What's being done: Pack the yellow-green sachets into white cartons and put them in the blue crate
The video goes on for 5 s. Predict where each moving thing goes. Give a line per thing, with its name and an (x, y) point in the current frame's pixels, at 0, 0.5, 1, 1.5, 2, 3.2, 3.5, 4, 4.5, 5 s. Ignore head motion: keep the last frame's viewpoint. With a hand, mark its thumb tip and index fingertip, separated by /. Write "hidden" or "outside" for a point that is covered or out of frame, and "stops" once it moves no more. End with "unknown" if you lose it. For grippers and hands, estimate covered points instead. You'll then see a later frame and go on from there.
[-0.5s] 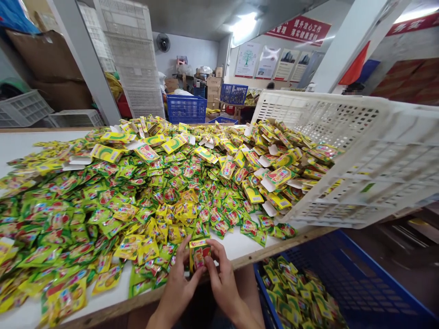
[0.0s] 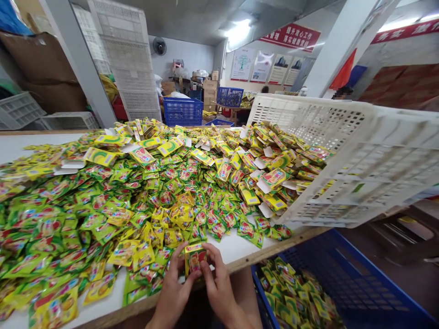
yellow-green carton: (195, 259) (302, 266) hidden hidden hidden hidden hidden hidden hidden hidden
yellow-green carton: (274, 203) (274, 203) (275, 201) (192, 243) (174, 251) (169, 261) (168, 260) (168, 260) (168, 260) (184, 258)
bunch of yellow-green sachets: hidden hidden hidden hidden (202, 221) (213, 221) (200, 216) (191, 210) (202, 217) (203, 238)
left hand: (197, 268)/(184, 239) (197, 267)/(192, 242) (195, 265)/(192, 247) (189, 260)/(185, 238) (180, 256)/(177, 241) (180, 260)/(182, 249) (180, 260)/(182, 248) (180, 261)/(181, 249) (181, 260)/(182, 253) (192, 260)/(189, 252)
right hand: (204, 264)/(202, 247) (307, 263)/(301, 254) (263, 212)/(265, 202) (209, 259)/(200, 250) (204, 223)/(204, 224) (211, 221)/(213, 218) (196, 213)/(198, 211) (187, 207)/(194, 202) (197, 216)/(200, 212) (196, 237)/(197, 237)

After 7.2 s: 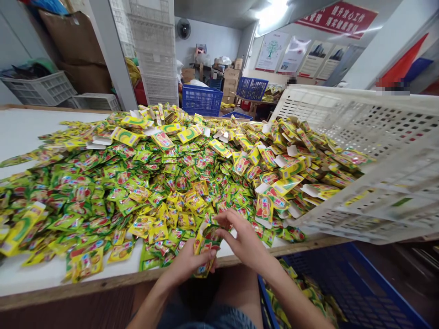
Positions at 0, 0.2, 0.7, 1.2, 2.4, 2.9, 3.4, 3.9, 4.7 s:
yellow-green carton: (204, 250) (210, 247) (207, 240) (200, 247) (201, 246) hidden hidden hidden hidden
yellow-green carton: (264, 208) (264, 208) (264, 208) (264, 208) (264, 208) (264, 208) (247, 208) (193, 247) (181, 226)
left hand: (219, 252)/(217, 252) (220, 251)/(218, 250) (209, 241)/(199, 221) (197, 237)/(197, 233) (194, 240)/(196, 230) (196, 240)/(199, 234) (197, 246)/(190, 223) (201, 247)/(203, 235) (179, 236)/(180, 229)
right hand: (216, 232)/(211, 224) (214, 235)/(212, 240) (218, 236)/(219, 227) (206, 233)/(202, 234) (214, 237)/(208, 236) (297, 251)/(295, 246) (254, 222)/(256, 215) (211, 236)/(198, 236) (216, 225)/(218, 221)

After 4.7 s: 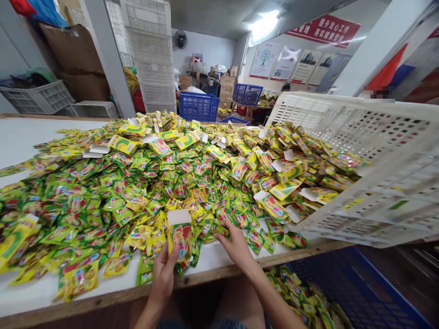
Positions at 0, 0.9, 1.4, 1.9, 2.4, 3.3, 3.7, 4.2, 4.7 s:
yellow-green carton: (180, 236) (167, 236) (168, 234) (168, 234) (171, 232) (202, 241) (210, 240) (211, 241) (211, 248)
bunch of yellow-green sachets: (220, 228) (238, 229) (202, 211) (199, 216) (214, 220) (219, 234) (224, 231) (245, 220) (229, 215)
left hand: (178, 247)/(179, 239) (173, 244)/(168, 235) (174, 243)/(170, 234) (176, 243)/(171, 234) (179, 243)/(174, 232) (203, 247)/(206, 238) (210, 244)/(213, 237) (210, 247)/(213, 239) (208, 251)/(208, 236)
right hand: (216, 234)/(219, 229) (236, 233)/(237, 227) (200, 216)/(203, 207) (195, 217)/(201, 208) (207, 219)/(212, 215) (215, 240)/(214, 227) (220, 234)/(217, 233) (241, 221)/(242, 225) (232, 219)/(229, 218)

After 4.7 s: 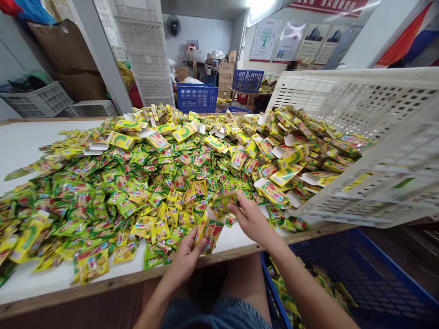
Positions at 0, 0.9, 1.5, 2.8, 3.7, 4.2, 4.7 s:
yellow-green carton: (209, 233) (210, 239) (209, 237) (213, 238) (244, 239) hidden hidden
bunch of yellow-green sachets: (226, 202) (213, 215) (211, 217) hidden hidden hidden hidden
left hand: (207, 236)/(208, 223) (206, 240)/(208, 226) (206, 239)/(209, 224) (211, 229)/(212, 219) (207, 234)/(207, 221) (210, 236)/(212, 232) (211, 236)/(211, 226)
right hand: (229, 205)/(226, 204) (221, 219)/(209, 210) (214, 218)/(213, 216) (219, 225)/(214, 221) (251, 232)/(245, 230) (283, 229)/(278, 228) (261, 200)/(272, 188)

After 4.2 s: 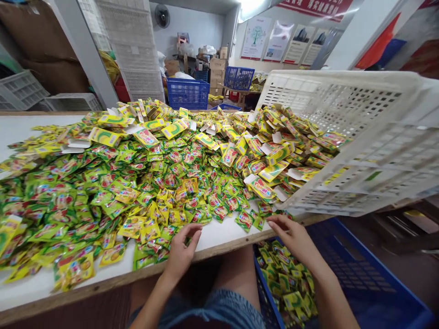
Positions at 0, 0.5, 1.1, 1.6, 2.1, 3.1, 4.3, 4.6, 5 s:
yellow-green carton: (261, 188) (256, 187) (174, 238) (179, 235) (177, 236) (195, 235) (203, 251) (203, 253) (201, 233)
bunch of yellow-green sachets: hidden hidden (192, 189) (215, 206) (202, 215) (211, 224) (205, 224) (205, 227) hidden
left hand: (200, 233)/(202, 229) (201, 233)/(201, 223) (185, 234)/(186, 226) (187, 234)/(189, 228) (187, 234)/(189, 228) (201, 231)/(201, 223) (217, 244)/(212, 243) (216, 244)/(212, 245) (211, 233)/(208, 220)
right hand: (269, 222)/(266, 222) (250, 196)/(260, 185) (192, 193)/(192, 186) (212, 202)/(215, 209) (202, 212)/(205, 218) (214, 218)/(211, 216) (209, 222)/(208, 227) (208, 221)/(206, 226) (206, 227)/(199, 224)

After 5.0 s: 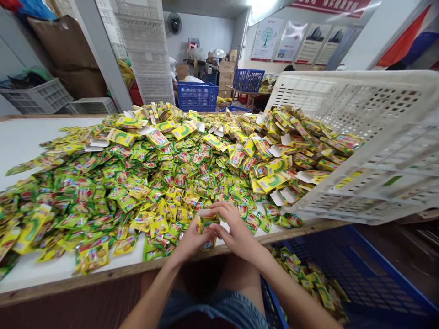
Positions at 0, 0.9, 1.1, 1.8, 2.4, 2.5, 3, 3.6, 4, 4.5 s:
yellow-green carton: (208, 228) (207, 231) (206, 234) (218, 232) hidden hidden hidden hidden hidden hidden
yellow-green carton: (273, 181) (273, 181) (273, 181) (273, 181) (273, 181) (269, 181) (189, 227) (190, 234) stops
bunch of yellow-green sachets: hidden hidden hidden hidden hidden hidden (212, 213) (210, 216) (213, 218) (229, 219)
left hand: (217, 230)/(215, 218) (204, 225)/(205, 217) (205, 227)/(208, 225) (202, 232)/(201, 218) (201, 233)/(204, 229) (200, 231)/(202, 224) (192, 227)/(190, 222) (193, 231)/(191, 228) stops
right hand: (212, 224)/(206, 220) (215, 220)/(211, 213) (210, 226)/(205, 223) (230, 224)/(224, 222) (261, 187)/(260, 183) (256, 195)/(255, 189) (215, 216)/(210, 212) (210, 218)/(209, 209) (215, 226)/(211, 218) (226, 220)/(228, 219)

